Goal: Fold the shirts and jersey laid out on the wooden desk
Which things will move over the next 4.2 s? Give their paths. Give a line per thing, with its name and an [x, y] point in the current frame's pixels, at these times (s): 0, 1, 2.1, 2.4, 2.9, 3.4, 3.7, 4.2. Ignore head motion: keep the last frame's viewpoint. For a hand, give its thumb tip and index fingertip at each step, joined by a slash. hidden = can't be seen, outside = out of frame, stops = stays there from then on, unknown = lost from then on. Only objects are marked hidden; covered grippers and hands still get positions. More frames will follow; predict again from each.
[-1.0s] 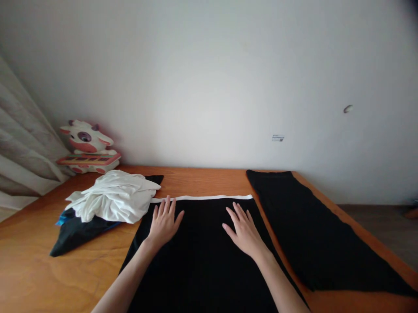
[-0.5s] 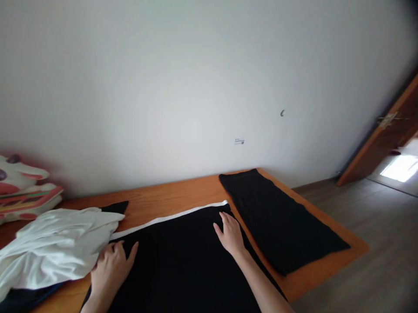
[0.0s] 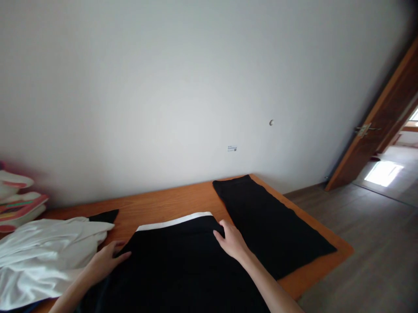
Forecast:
black shirt with white trim: [176, 271] [260, 214] [192, 270] stops
white T-shirt with dark print: [46, 256] [46, 256] [46, 256] [46, 256] [46, 256] [46, 256] [32, 265] [32, 268]
right hand: [217, 230]/[217, 228] [289, 212]/[296, 208] [205, 269]/[205, 259] [175, 271]/[171, 268] [171, 267]/[172, 269] [169, 266]/[172, 266] stops

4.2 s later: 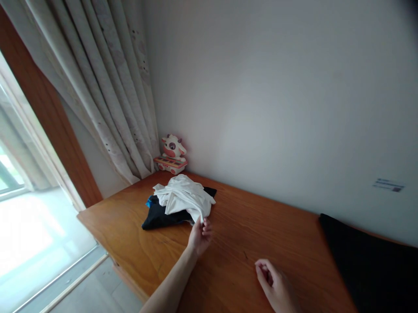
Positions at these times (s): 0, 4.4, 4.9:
white T-shirt with dark print: [186, 197] [266, 267] [257, 262]
left hand: [204, 214]/[204, 222] [189, 214]/[196, 207] [253, 253]/[249, 231]
right hand: [257, 267]/[256, 268] [302, 270]/[302, 279] [265, 283]/[277, 251]

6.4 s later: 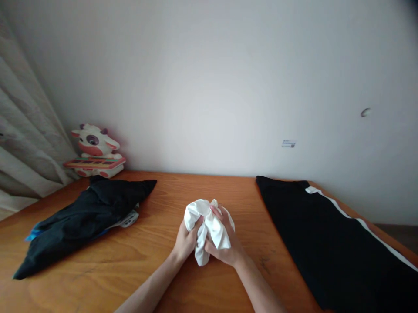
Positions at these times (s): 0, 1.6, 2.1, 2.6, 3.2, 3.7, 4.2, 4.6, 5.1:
white T-shirt with dark print: [207, 226] [198, 242] [198, 240] [202, 238] [210, 235] [208, 233] [204, 236] [204, 236] [206, 241]
right hand: [203, 241]/[213, 209] [191, 250]/[192, 229] [200, 243]/[197, 223] [204, 236]/[202, 221] [220, 218]/[219, 207] [217, 220]/[217, 211] [221, 217]/[215, 214] [221, 215]/[215, 210] [227, 213]/[212, 211]

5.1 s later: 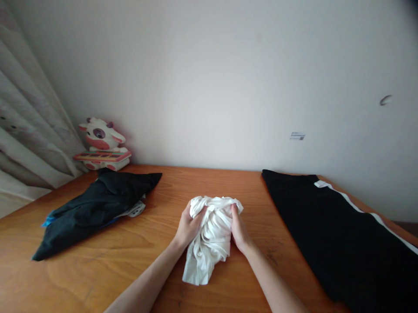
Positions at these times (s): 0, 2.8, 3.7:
white T-shirt with dark print: [212, 230] [213, 220] [193, 208]
left hand: [207, 207]/[204, 202] [198, 204]/[193, 194] [171, 195]/[175, 192]
right hand: [233, 204]/[218, 202] [235, 201]/[229, 203] [217, 216]/[213, 214]

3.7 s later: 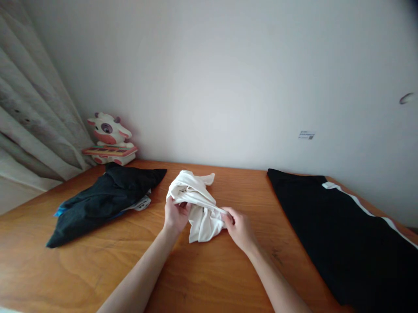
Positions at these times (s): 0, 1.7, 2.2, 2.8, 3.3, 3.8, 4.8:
white T-shirt with dark print: [198, 204] [219, 238] [214, 248] [213, 251] [212, 250] stops
left hand: [176, 191]/[181, 188] [199, 197]/[202, 209] [203, 203]/[205, 214] [211, 218]/[203, 215] [203, 199]/[200, 214] [207, 210]/[204, 212] [202, 211]/[202, 213]
right hand: [222, 214]/[218, 211] [257, 199]/[248, 200] [251, 203]/[242, 197] [237, 207]/[236, 199] [241, 203]/[243, 198] [240, 205]/[239, 206] [252, 199]/[253, 200]

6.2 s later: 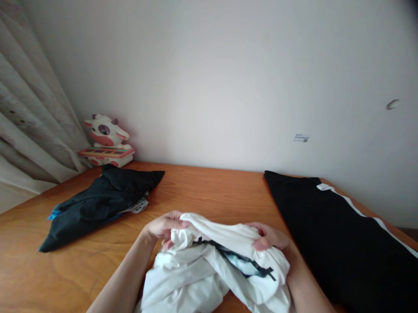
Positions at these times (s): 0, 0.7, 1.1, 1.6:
white T-shirt with dark print: [214, 261] [200, 230] [201, 230] [201, 236]
left hand: [190, 221]/[186, 232] [198, 213]/[193, 213] [198, 204]/[194, 205] [203, 210]/[201, 209]
right hand: [252, 242]/[238, 235] [224, 218]/[226, 217] [222, 219]/[223, 207] [222, 215]/[219, 212]

